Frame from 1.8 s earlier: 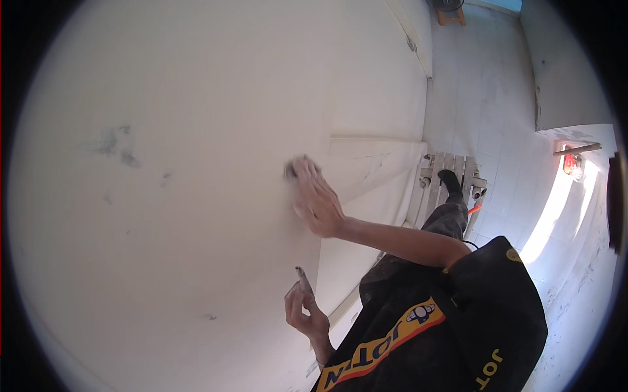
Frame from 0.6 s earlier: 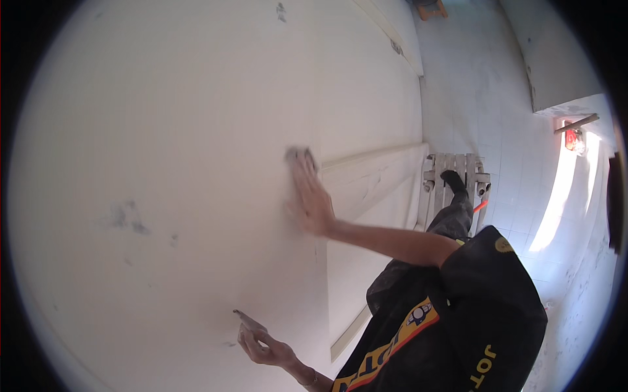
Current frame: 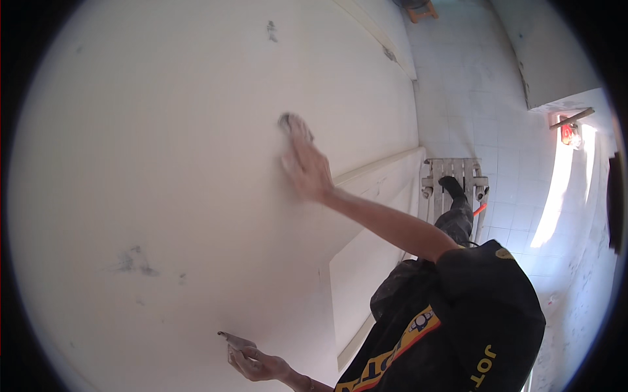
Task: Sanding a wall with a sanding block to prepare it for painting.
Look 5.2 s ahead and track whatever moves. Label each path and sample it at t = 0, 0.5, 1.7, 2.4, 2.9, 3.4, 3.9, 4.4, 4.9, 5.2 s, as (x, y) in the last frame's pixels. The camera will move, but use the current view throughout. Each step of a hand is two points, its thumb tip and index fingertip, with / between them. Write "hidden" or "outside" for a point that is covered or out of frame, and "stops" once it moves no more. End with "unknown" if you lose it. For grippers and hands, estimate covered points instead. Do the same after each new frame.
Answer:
folded gray sandpaper: (292, 125) (295, 149) (282, 70) (282, 189) (278, 186) (244, 122) (220, 86) (175, 166) (141, 199) (137, 170)
flat dusty sanding pad: (237, 341) (233, 337) (224, 361) (229, 361) (236, 370) (242, 373) (242, 368) stops
left hand: (243, 349)/(245, 349) (242, 346)/(232, 341) (231, 366)/(235, 358) (238, 363)/(225, 364) (247, 376)/(241, 373) (253, 376)/(244, 373) (252, 373)/(247, 366) stops
right hand: (284, 178)/(291, 138) (293, 171)/(300, 135) (277, 105)/(282, 71) (294, 236)/(280, 191) (295, 239)/(282, 203) (261, 172)/(249, 134) (230, 130)/(223, 90) (213, 221)/(181, 183) (187, 237)/(146, 218) (166, 190)/(136, 178)

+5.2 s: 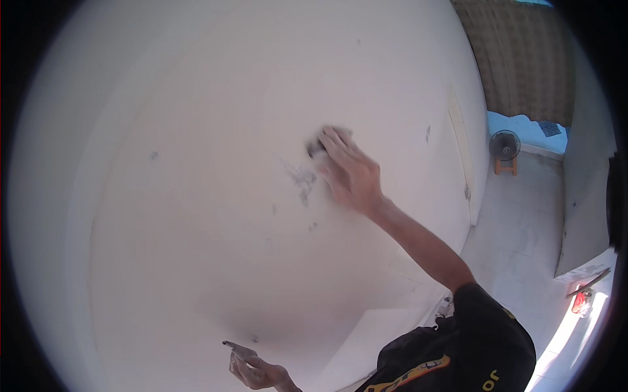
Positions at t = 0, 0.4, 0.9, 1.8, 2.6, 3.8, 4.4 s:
folded gray sandpaper: (327, 141) (327, 91) (263, 168) (276, 85) (248, 12) (252, 136) (312, 75)
flat dusty sanding pad: (239, 350) (238, 358) (243, 355) (231, 356) (232, 359) (195, 364) (183, 320)
left hand: (246, 359)/(236, 350) (244, 367)/(247, 359) (249, 363)/(252, 355) (237, 363)/(238, 354) (238, 370)/(235, 358) (204, 369)/(204, 361) (193, 333)/(193, 326)
right hand: (329, 171)/(324, 145) (325, 130)/(320, 115) (286, 166)/(279, 161) (288, 87)/(275, 84) (251, 49)/(238, 32) (270, 142)/(256, 144) (342, 91)/(333, 81)

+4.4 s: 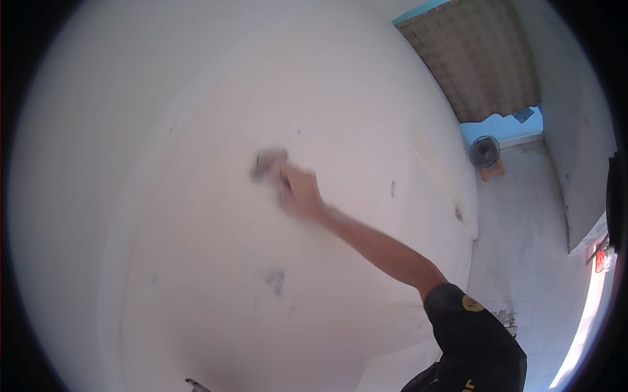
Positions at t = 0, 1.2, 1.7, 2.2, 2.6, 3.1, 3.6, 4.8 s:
folded gray sandpaper: (267, 164) (234, 160) (257, 157) (237, 73) (207, 105) (242, 61) (240, 59) (215, 96)
left hand: outside/(206, 390) outside outside outside outside outside outside outside
right hand: (297, 171)/(286, 165) (267, 157)/(250, 152) (276, 160)/(261, 157) (247, 101)/(236, 88) (223, 115)/(214, 110) (253, 60)/(251, 56) (248, 69)/(244, 65) (232, 106)/(226, 99)

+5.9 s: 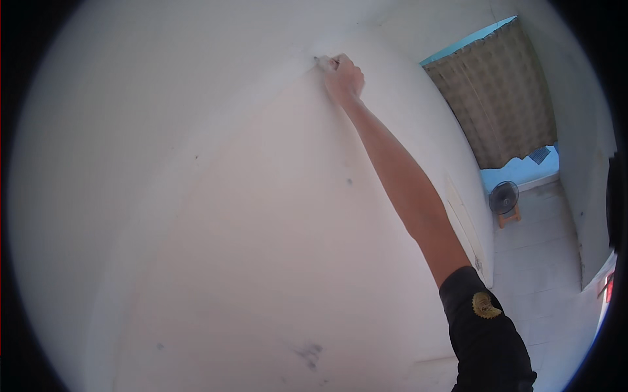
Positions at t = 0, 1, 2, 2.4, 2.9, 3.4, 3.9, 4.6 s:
folded gray sandpaper: (324, 63) (308, 70) (347, 80) (358, 134) (328, 127) (328, 182) (381, 208) (349, 179)
right hand: (329, 69)/(331, 70) (310, 74)/(311, 73) (344, 87)/(346, 86) (361, 144)/(359, 144) (334, 149)/(328, 147) (350, 188)/(345, 183) (387, 200)/(383, 190) (367, 180)/(366, 174)

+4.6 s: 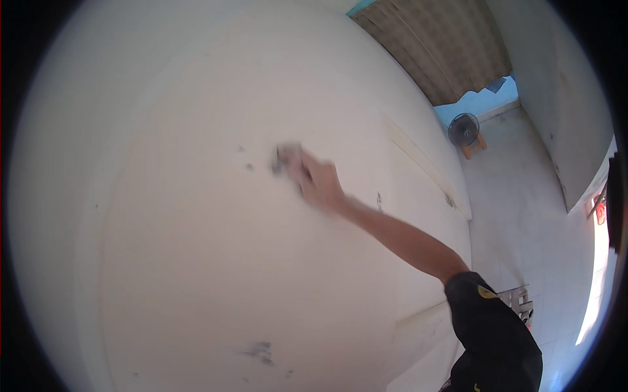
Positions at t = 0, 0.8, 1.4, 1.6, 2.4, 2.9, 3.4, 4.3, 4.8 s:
folded gray sandpaper: (285, 159) (317, 119) (348, 236) (329, 140) (346, 154) (342, 257) (382, 215) (395, 194) (392, 198)
left hand: outside outside outside outside outside outside outside (309, 365)/(302, 360) (299, 367)/(295, 361)
right hand: (305, 154)/(303, 148) (321, 146)/(315, 141) (349, 229)/(345, 229) (339, 158)/(335, 156) (365, 171)/(361, 163) (353, 245)/(343, 233) (386, 217)/(381, 218) (399, 205)/(396, 204) (394, 219)/(391, 211)

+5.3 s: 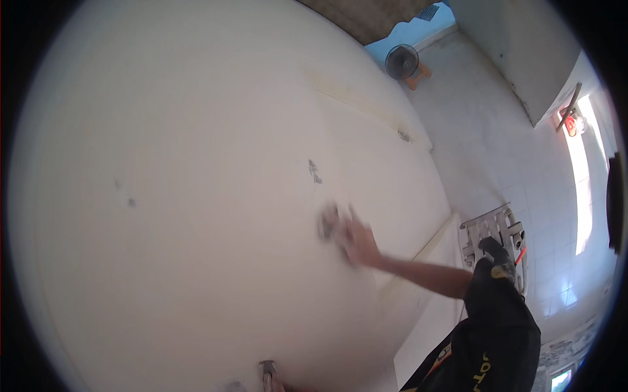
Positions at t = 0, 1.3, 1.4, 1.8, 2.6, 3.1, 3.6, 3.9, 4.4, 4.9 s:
folded gray sandpaper: (329, 221) (248, 117) (274, 150) (244, 158) (358, 258) (384, 302) (401, 329) (407, 385) (433, 385) (473, 318)
flat dusty sanding pad: (268, 369) (257, 376) (262, 369) (268, 363) (297, 345) (437, 271) (402, 344) (420, 378) (443, 391) (482, 348)
left hand: (282, 385)/(276, 378) (277, 384)/(276, 378) (278, 385)/(277, 379) (286, 378)/(283, 370) (315, 354)/(310, 353) (434, 286)/(434, 284) (411, 342)/(405, 344) (429, 376)/(426, 378) (449, 386)/(445, 391) (482, 346)/(481, 348)
right hand: (341, 222)/(337, 217) (274, 118)/(276, 120) (283, 149)/(284, 150) (262, 160)/(264, 163) (369, 253)/(362, 256) (449, 264)/(437, 256) (406, 327)/(407, 325) (408, 386)/(408, 383) (433, 385)/(436, 383) (472, 321)/(472, 318)

